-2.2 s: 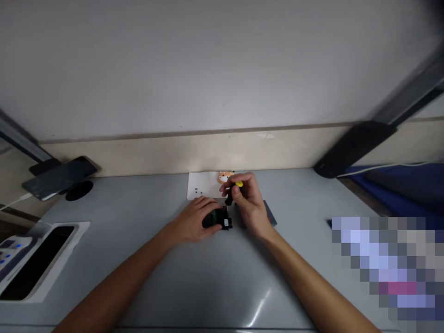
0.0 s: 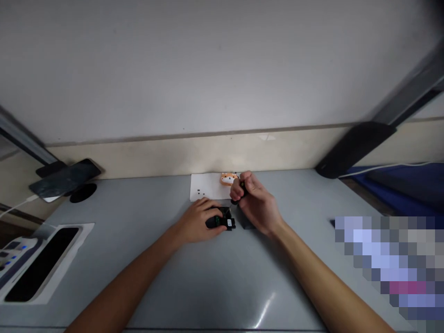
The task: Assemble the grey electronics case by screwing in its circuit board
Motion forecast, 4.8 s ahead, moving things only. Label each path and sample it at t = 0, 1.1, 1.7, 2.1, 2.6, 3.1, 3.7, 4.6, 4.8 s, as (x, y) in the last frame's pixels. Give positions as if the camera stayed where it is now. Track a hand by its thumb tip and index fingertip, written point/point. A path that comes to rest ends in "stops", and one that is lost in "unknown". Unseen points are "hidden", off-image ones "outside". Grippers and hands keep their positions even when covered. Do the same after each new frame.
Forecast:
right hand: (245, 180)/(245, 183) (254, 175)/(246, 180) (254, 176)/(246, 181) (259, 173)/(249, 180) (249, 178)/(240, 185) (249, 180)/(244, 185) (248, 182)/(240, 185) (247, 179)/(238, 184) (255, 177)/(240, 182)

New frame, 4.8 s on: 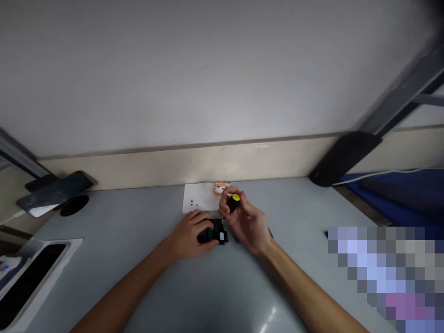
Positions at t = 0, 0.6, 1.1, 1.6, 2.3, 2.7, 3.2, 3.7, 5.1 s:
right hand: (243, 191)/(228, 196) (242, 193)/(230, 196) (239, 191)/(226, 209) (235, 194)/(231, 202) (239, 191)/(235, 197) (239, 190)/(231, 197) (239, 190)/(231, 196) (241, 190)/(235, 196) (241, 193)/(232, 200)

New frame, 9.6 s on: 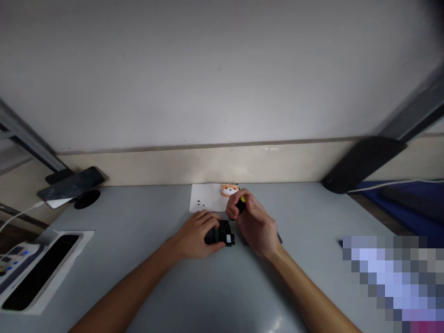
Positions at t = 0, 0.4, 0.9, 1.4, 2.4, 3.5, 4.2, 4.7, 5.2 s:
black and yellow screwdriver: (240, 205) (238, 206) (239, 206) (238, 207) (247, 203) (252, 201) (256, 200) (222, 205) (221, 204)
tiny black screw: hidden hidden hidden hidden hidden hidden (228, 217) (204, 223) (203, 223)
left hand: (222, 245)/(218, 234) (222, 245)/(218, 234) (223, 246)/(218, 234) (223, 245)/(220, 233) (218, 231)/(222, 233) (222, 203)/(221, 205) (198, 218)/(200, 223) (201, 225)/(204, 226) (201, 225)/(205, 226)
right hand: (246, 196)/(237, 205) (245, 197)/(235, 206) (245, 197)/(235, 207) (245, 199)/(234, 208) (260, 191)/(249, 201) (250, 205)/(239, 201) (278, 185)/(265, 193) (231, 188)/(225, 196) (230, 191)/(224, 199)

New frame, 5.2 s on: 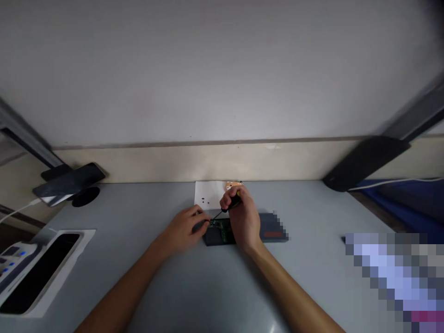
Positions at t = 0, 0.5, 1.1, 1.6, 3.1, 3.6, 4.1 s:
right hand: (241, 189)/(233, 198) (237, 189)/(229, 199) (231, 191)/(229, 194) (232, 188)/(222, 195) (240, 183)/(229, 185) (236, 184)/(229, 190) (231, 186)/(231, 190)

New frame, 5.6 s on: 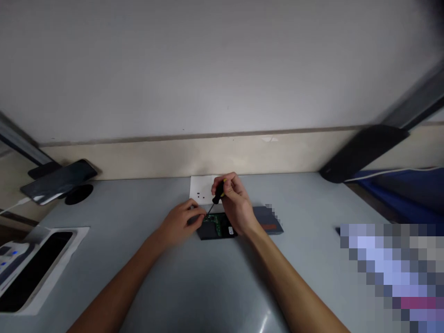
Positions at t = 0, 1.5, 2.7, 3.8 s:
right hand: (225, 179)/(224, 184) (221, 181)/(214, 184) (216, 188)/(221, 187) (219, 187)/(219, 187)

